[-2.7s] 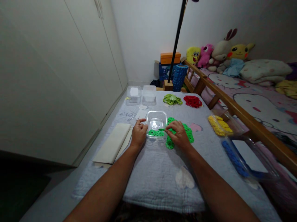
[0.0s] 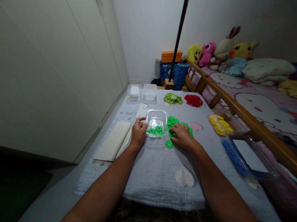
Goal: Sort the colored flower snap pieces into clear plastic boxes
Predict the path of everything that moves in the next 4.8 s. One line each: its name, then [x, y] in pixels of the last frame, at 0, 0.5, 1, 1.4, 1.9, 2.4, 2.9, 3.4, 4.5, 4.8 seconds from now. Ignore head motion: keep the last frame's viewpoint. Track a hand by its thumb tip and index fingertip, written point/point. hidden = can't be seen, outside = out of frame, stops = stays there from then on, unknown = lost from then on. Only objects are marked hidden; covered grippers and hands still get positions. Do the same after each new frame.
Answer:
green flower snap piece: [171, 134] [167, 125] [162, 130] hidden hidden hidden hidden hidden hidden hidden
green flower snap piece: [169, 144] [169, 144] [169, 144] [169, 143] [173, 129] [160, 129] hidden hidden hidden hidden
green flower snap piece: hidden hidden hidden hidden hidden hidden [172, 119] [172, 121] [158, 122] [157, 127]
right hand: [172, 137]/[169, 133] [172, 124]/[168, 125] [170, 124]/[168, 122] [169, 145]/[168, 139] [175, 129]/[176, 131] [164, 125]/[162, 127] [173, 122]/[172, 117] [173, 122]/[170, 120] [162, 122]/[160, 121] [162, 123]/[159, 122]

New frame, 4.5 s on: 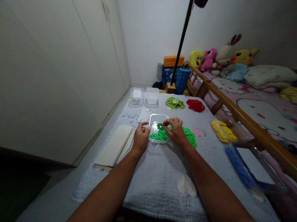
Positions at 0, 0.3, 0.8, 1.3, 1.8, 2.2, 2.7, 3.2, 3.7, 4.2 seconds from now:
green flower snap piece: hidden hidden [177, 127] [175, 122] [157, 130] hidden hidden hidden hidden hidden
green flower snap piece: hidden hidden hidden hidden hidden [173, 127] [173, 127] [173, 127] [163, 125] [161, 129]
right hand: [164, 127]/[162, 126] [164, 128]/[161, 127] [176, 129]/[175, 126] [176, 121]/[176, 120] [164, 127]/[160, 125] [172, 128]/[171, 125] [172, 129]/[170, 126] [173, 127]/[171, 126] [167, 124]/[166, 124] [176, 123]/[172, 122]

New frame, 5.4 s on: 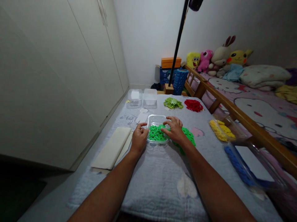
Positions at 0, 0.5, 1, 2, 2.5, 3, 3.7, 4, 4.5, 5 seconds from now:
green flower snap piece: hidden [172, 129] [172, 128] [160, 127] [160, 127] [160, 127] hidden hidden hidden hidden
green flower snap piece: hidden hidden hidden hidden [174, 128] [169, 121] [159, 128] hidden hidden hidden
green flower snap piece: hidden hidden hidden hidden hidden [172, 141] [172, 141] [172, 141] [175, 134] [158, 131]
right hand: [161, 129]/[162, 124] [171, 134]/[168, 128] [173, 128]/[174, 128] [174, 123]/[173, 122] [173, 131]/[171, 129] [171, 120]/[169, 121] [168, 121]/[165, 119] [174, 140]/[172, 134] [175, 137]/[174, 132] [156, 137]/[154, 130]

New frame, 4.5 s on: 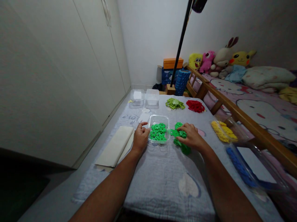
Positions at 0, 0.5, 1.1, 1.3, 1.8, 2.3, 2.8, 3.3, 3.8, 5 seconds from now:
green flower snap piece: [177, 134] [160, 131] [160, 133] hidden hidden hidden hidden hidden hidden hidden
green flower snap piece: hidden hidden [173, 132] [173, 131] [162, 123] [161, 127] hidden hidden hidden hidden
green flower snap piece: hidden hidden hidden hidden hidden [177, 126] [179, 125] [182, 118] [161, 130] [161, 130]
right hand: [176, 137]/[175, 132] [158, 137]/[156, 129] [172, 134]/[171, 131] [172, 134]/[171, 130] [163, 126]/[162, 121] [174, 118]/[173, 116] [178, 125]/[178, 124] [183, 119]/[182, 119] [164, 130]/[162, 131] [178, 128]/[178, 125]

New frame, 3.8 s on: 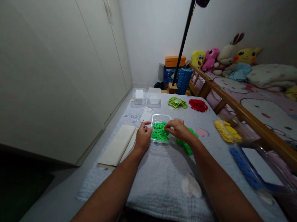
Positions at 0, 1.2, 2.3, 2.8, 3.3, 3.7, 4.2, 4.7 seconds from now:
green flower snap piece: hidden [181, 126] [161, 128] [162, 129] hidden hidden hidden hidden
green flower snap piece: hidden hidden hidden [177, 126] [177, 126] [175, 122] [160, 121] [160, 125]
right hand: [167, 129]/[164, 131] [180, 128]/[180, 124] [165, 129]/[162, 130] [181, 124]/[179, 122] [177, 127]/[178, 125] [176, 121]/[174, 122] [165, 120]/[161, 118] [180, 130]/[179, 128]

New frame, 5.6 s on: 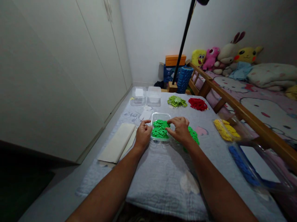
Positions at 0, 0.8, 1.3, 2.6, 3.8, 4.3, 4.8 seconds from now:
right hand: [167, 127]/[166, 124] [181, 133]/[180, 129] [181, 132]/[180, 131] [176, 140]/[174, 136] [182, 126]/[179, 126] [181, 136]/[179, 132] [187, 130]/[187, 125]

